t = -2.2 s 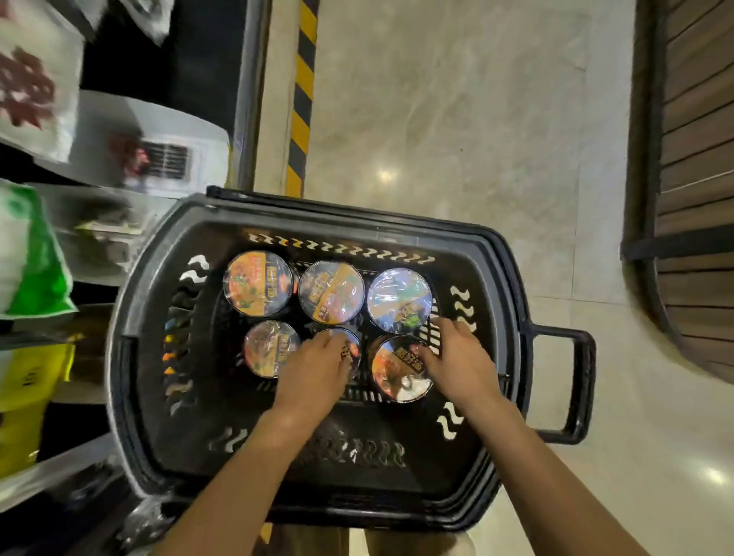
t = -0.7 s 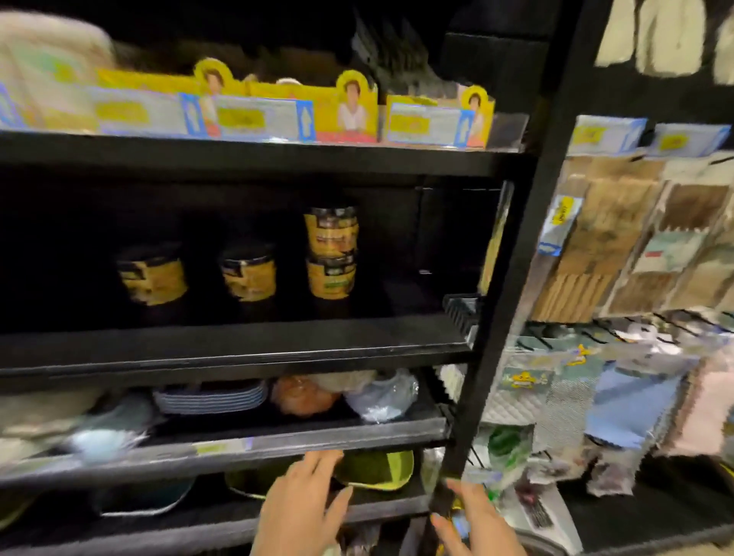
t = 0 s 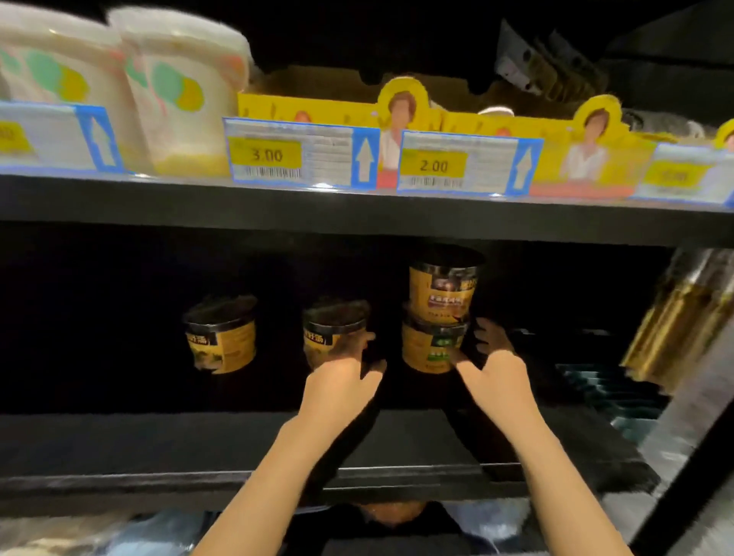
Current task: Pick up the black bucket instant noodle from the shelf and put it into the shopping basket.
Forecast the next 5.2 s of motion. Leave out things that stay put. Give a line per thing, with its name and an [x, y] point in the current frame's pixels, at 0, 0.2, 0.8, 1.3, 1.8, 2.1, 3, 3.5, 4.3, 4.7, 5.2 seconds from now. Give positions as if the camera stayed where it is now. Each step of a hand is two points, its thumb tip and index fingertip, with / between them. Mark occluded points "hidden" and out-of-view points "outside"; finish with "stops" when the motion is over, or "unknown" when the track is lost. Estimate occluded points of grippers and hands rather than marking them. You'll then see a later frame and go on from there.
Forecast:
black and yellow noodle bucket with green label: [434, 344] [434, 344] [432, 343] [424, 355] outside outside outside outside outside outside outside
black and yellow noodle bucket with brown label: [443, 284] [443, 284] [451, 287] [549, 352] outside hidden outside outside outside outside outside
left hand: [379, 357]/[367, 348] [421, 352]/[396, 313] [452, 350]/[403, 299] [441, 363]/[389, 317] outside/[520, 499] outside outside outside outside outside outside
right hand: [447, 354]/[469, 337] [430, 316]/[483, 286] [425, 293]/[481, 257] [514, 361]/[588, 330] outside unknown

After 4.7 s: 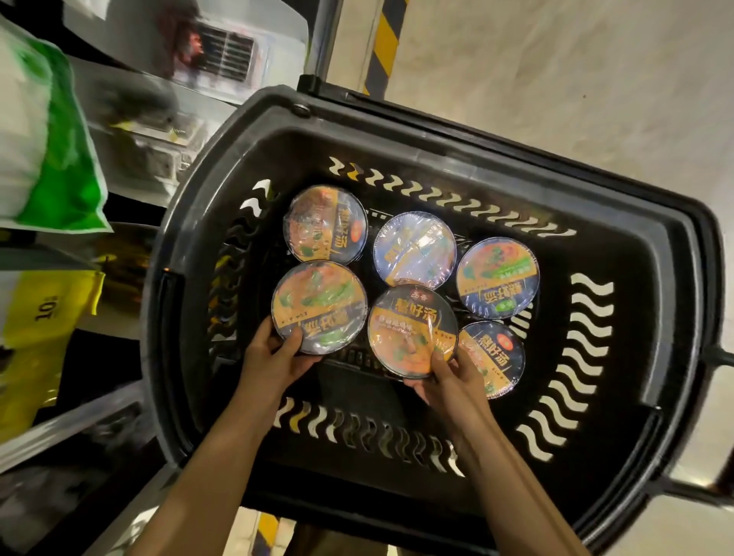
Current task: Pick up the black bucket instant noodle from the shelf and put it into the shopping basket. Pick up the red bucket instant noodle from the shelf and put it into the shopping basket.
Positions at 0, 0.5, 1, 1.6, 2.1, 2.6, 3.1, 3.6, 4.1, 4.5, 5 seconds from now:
black and yellow noodle bucket with green label: [319, 307] [316, 314] [318, 315] [317, 327] [317, 327] hidden hidden hidden hidden hidden hidden
black and yellow noodle bucket with brown label: [413, 331] [399, 337] [397, 340] [399, 353] [399, 353] hidden hidden hidden hidden hidden hidden
left hand: [300, 327]/[297, 307] [287, 329]/[285, 307] [298, 342]/[276, 317] outside/[211, 497] unknown
right hand: [431, 350]/[428, 340] [412, 361]/[422, 343] [397, 359]/[407, 355] outside unknown

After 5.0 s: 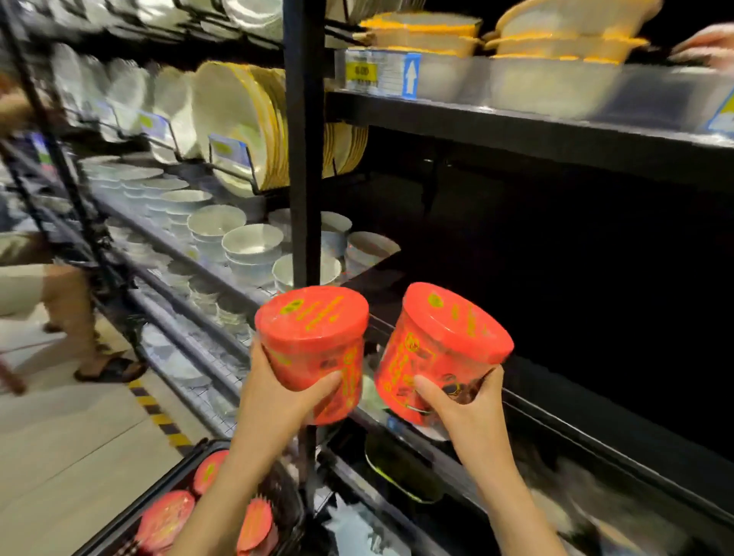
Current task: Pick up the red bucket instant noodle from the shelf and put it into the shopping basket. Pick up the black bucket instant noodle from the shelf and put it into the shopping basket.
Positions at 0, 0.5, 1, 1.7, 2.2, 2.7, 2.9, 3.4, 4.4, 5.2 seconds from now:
red instant noodle bucket: [314, 353] outside outside outside outside outside outside outside [74, 548] hidden
red instant noodle bucket: [440, 357] outside [175, 551] [198, 541] [210, 555] outside outside outside [162, 496] hidden
left hand: [343, 383]/[281, 318] outside outside outside outside outside outside outside [177, 469]/[161, 446] [389, 535]/[405, 464]
right hand: [410, 381]/[460, 337] outside outside/[207, 536] outside/[218, 524] outside/[219, 555] outside/[217, 546] outside/[222, 541] [216, 555]/[223, 539] [210, 424]/[220, 400] outside

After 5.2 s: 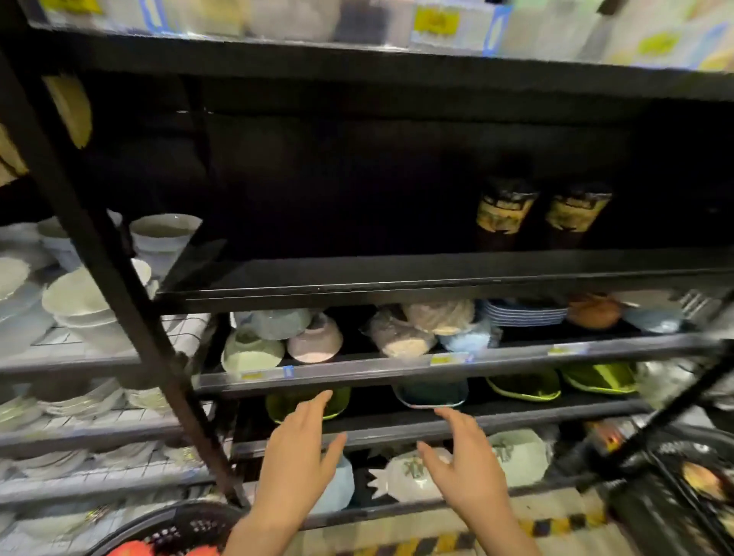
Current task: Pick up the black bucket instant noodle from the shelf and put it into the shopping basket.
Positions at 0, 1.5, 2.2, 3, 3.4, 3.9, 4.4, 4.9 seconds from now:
black and yellow noodle bucket with green label: [505, 207] [524, 199] [650, 217] outside outside outside outside outside
black and yellow noodle bucket with green label: [577, 209] [597, 198] outside outside outside outside outside outside
left hand: [352, 421]/[334, 372] [532, 216]/[486, 188] [644, 235]/[593, 209] outside outside outside outside outside/[726, 512]
right hand: [417, 430]/[432, 394] [561, 216]/[600, 192] [705, 244]/[726, 236] outside outside outside outside outside

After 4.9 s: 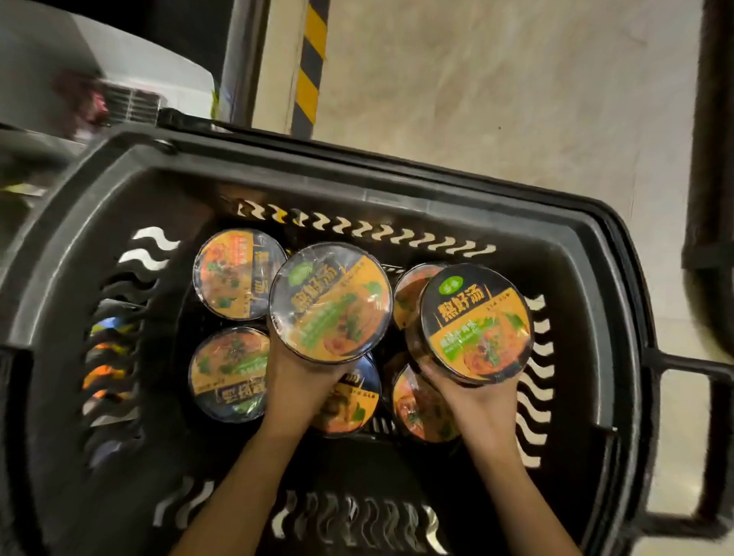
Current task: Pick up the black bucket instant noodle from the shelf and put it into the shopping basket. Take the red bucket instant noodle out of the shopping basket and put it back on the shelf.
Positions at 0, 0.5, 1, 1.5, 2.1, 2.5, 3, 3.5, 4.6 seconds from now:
black and yellow noodle bucket with green label: [330, 304] [336, 310] [341, 282] [341, 285] [342, 298] [342, 298] [342, 298] hidden hidden
black and yellow noodle bucket with green label: [473, 324] [464, 344] [462, 304] [461, 308] [470, 342] [470, 342] hidden hidden hidden
left hand: [373, 351]/[303, 302] [316, 345]/[298, 313] [312, 314]/[304, 287] [312, 324]/[284, 291] unknown
right hand: [413, 370]/[478, 324] [479, 377]/[490, 350] [488, 340]/[496, 313] [483, 340]/[507, 321] unknown

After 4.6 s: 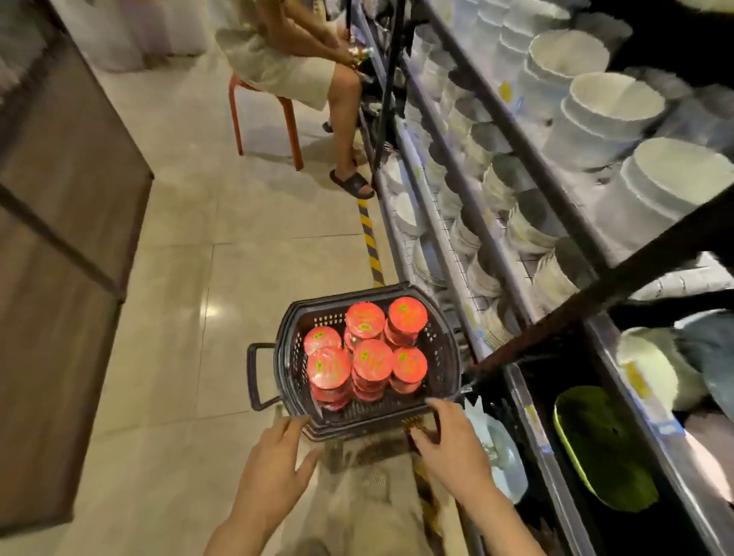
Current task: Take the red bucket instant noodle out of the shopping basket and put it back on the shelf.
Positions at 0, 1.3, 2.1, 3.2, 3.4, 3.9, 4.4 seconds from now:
red instant noodle bucket: [329, 373] [334, 368] [332, 368] [368, 294] [393, 251] [534, 207] outside
red instant noodle bucket: [373, 365] [373, 361] [383, 362] [452, 283] [501, 247] outside outside
left hand: [322, 451]/[314, 433] [342, 387]/[326, 354] [348, 366]/[316, 355] [380, 286]/[356, 287] [411, 247]/[379, 243] [543, 208]/[508, 190] outside
right hand: [411, 425]/[423, 394] [356, 385]/[377, 347] [367, 370]/[400, 356] [448, 290]/[453, 290] [504, 254]/[493, 256] outside/[733, 275] unknown

